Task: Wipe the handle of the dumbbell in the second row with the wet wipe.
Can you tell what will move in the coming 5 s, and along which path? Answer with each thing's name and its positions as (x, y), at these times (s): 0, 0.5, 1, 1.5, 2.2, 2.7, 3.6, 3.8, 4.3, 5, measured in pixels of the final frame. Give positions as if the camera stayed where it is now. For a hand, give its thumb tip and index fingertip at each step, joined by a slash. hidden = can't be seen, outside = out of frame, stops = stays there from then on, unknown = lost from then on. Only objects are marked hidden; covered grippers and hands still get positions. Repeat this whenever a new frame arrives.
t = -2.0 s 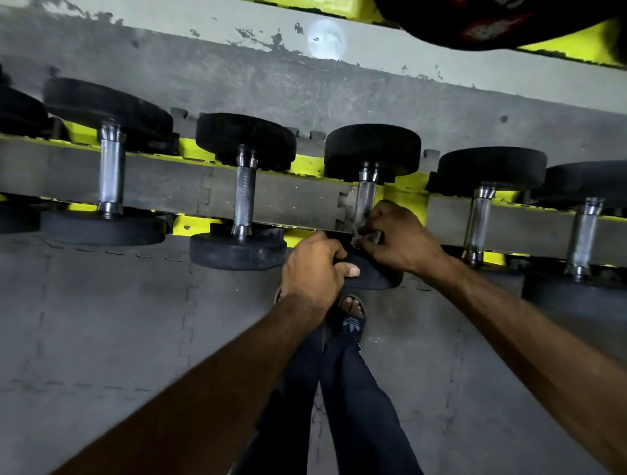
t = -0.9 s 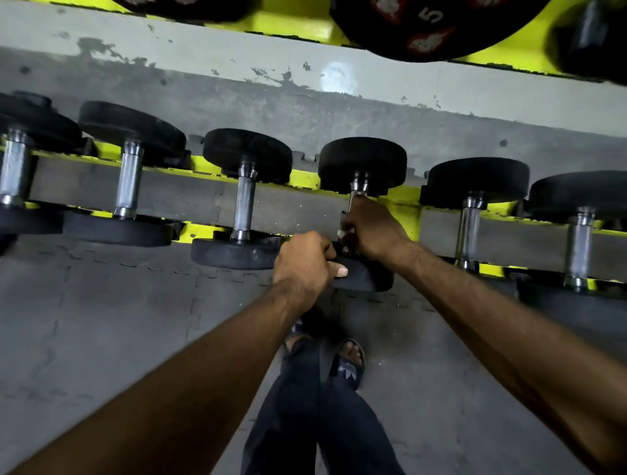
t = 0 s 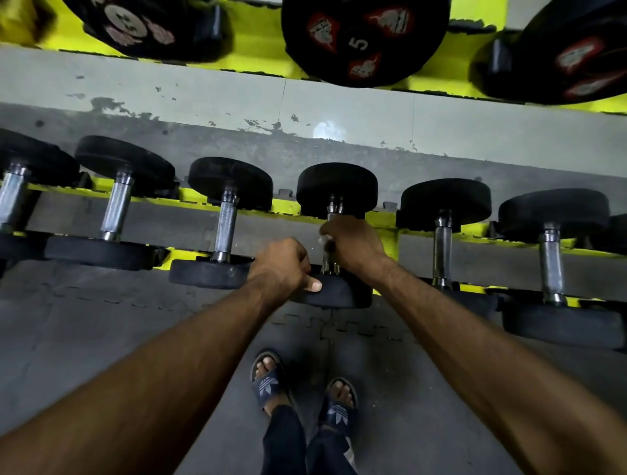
crumpled white wet wipe: (326, 241) hidden hidden hidden (347, 243) (328, 266) (306, 234) (316, 236) (345, 232) (329, 210)
right hand: (333, 245)/(334, 248) (334, 254)/(329, 248) (325, 244)/(331, 239) (325, 248)/(320, 251) (348, 253)/(342, 244) (337, 268)/(332, 264) (315, 244)/(320, 247) (332, 237)/(333, 241) (342, 226)/(342, 227) (336, 218)/(329, 212)

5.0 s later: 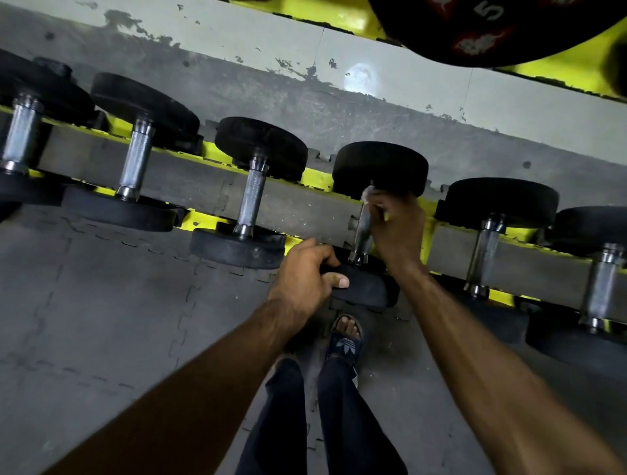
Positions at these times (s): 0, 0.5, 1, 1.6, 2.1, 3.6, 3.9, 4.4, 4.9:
crumpled white wet wipe: (368, 195) (353, 229) (368, 219) (385, 207) (380, 231) hidden (365, 258) (374, 257) (383, 255)
right hand: (375, 205)/(369, 197) (368, 219)/(360, 221) (355, 225)/(352, 225) (386, 212)/(387, 199) (378, 231)/(380, 222) (366, 257)/(355, 257) (375, 260)/(376, 262) (349, 251)/(343, 246) (377, 246)/(369, 237)

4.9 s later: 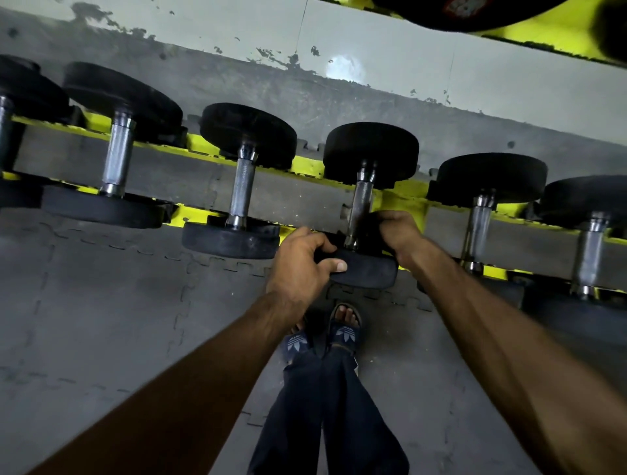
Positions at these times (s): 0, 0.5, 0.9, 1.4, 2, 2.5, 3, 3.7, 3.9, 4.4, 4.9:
crumpled white wet wipe: (379, 237) (389, 234) (459, 253) (522, 262) (484, 266) (451, 261) (468, 255) (471, 240) (468, 260) (493, 247) (483, 256)
left hand: (344, 263)/(331, 252) (358, 255)/(346, 230) (458, 269)/(462, 237) (518, 258)/(504, 249) (509, 288)/(465, 260) (501, 301)/(459, 275) (491, 298)/(478, 293) (495, 293)/(465, 276) (491, 293)/(462, 273) (488, 293)/(460, 274) (477, 295)/(469, 284)
right hand: (372, 230)/(364, 222) (389, 237)/(394, 231) (459, 259)/(467, 249) (528, 283)/(524, 243) (484, 272)/(491, 265) (471, 260)/(465, 263) (473, 259)/(466, 259) (486, 246)/(477, 243) (478, 274)/(478, 267) (500, 255)/(499, 247) (486, 258)/(486, 255)

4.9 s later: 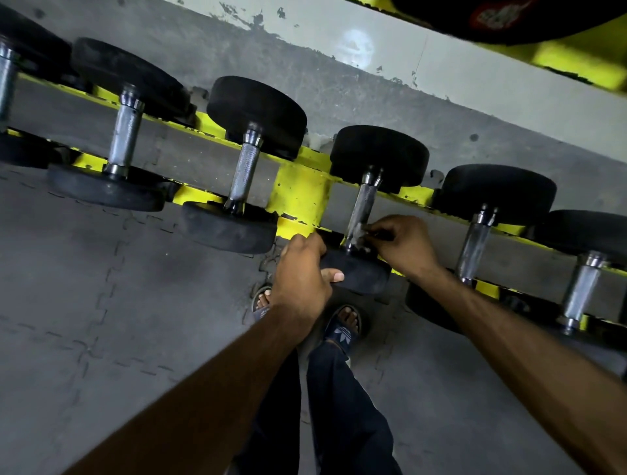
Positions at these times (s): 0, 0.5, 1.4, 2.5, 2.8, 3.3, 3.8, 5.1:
crumpled white wet wipe: (360, 234) (353, 212) (357, 243) (364, 239) (358, 212) (341, 238) (353, 215) (372, 226)
left hand: (336, 270)/(323, 256) (328, 276)/(332, 250) (294, 309)/(326, 255) (309, 314)/(322, 251) (313, 314)/(322, 250) (312, 312)/(323, 250) (305, 314)/(322, 250) (308, 309)/(323, 251)
right hand: (362, 236)/(363, 233) (359, 213)/(360, 212) (363, 245)/(358, 240) (365, 240)/(367, 236) (355, 216)/(353, 212) (345, 231)/(349, 231) (362, 220)/(361, 221) (374, 226)/(370, 220)

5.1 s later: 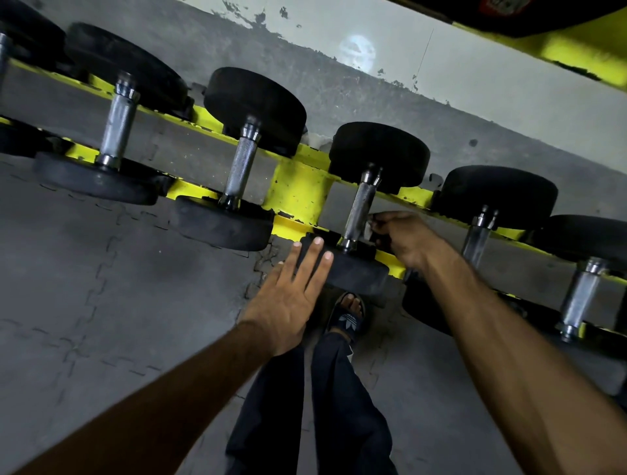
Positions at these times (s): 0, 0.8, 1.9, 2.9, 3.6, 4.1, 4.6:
crumpled white wet wipe: (370, 226) (375, 181) (358, 194) (363, 236) (347, 194) hidden hidden
right hand: (372, 226)/(368, 220) (374, 193)/(372, 190) (366, 206)/(359, 201) (360, 236)/(370, 231) (357, 196)/(352, 197) (344, 230)/(345, 233) (344, 238)/(338, 240)

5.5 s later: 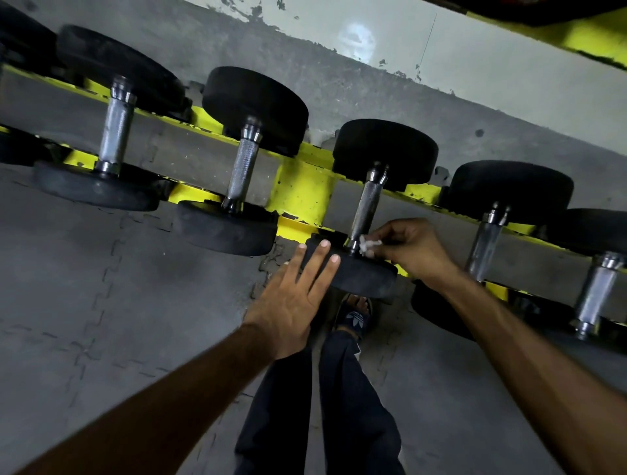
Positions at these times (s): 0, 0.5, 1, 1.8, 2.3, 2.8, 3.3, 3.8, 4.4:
crumpled white wet wipe: (368, 245) (344, 237) hidden hidden (372, 171) (358, 168) (388, 195) (382, 211) (367, 239)
right hand: (366, 253)/(368, 243) (351, 231)/(350, 232) (370, 193)/(360, 182) (387, 185)/(384, 180) (374, 206)/(364, 179) (354, 194)/(351, 186) (378, 198)/(381, 189) (373, 215)/(378, 202) (363, 236)/(371, 236)

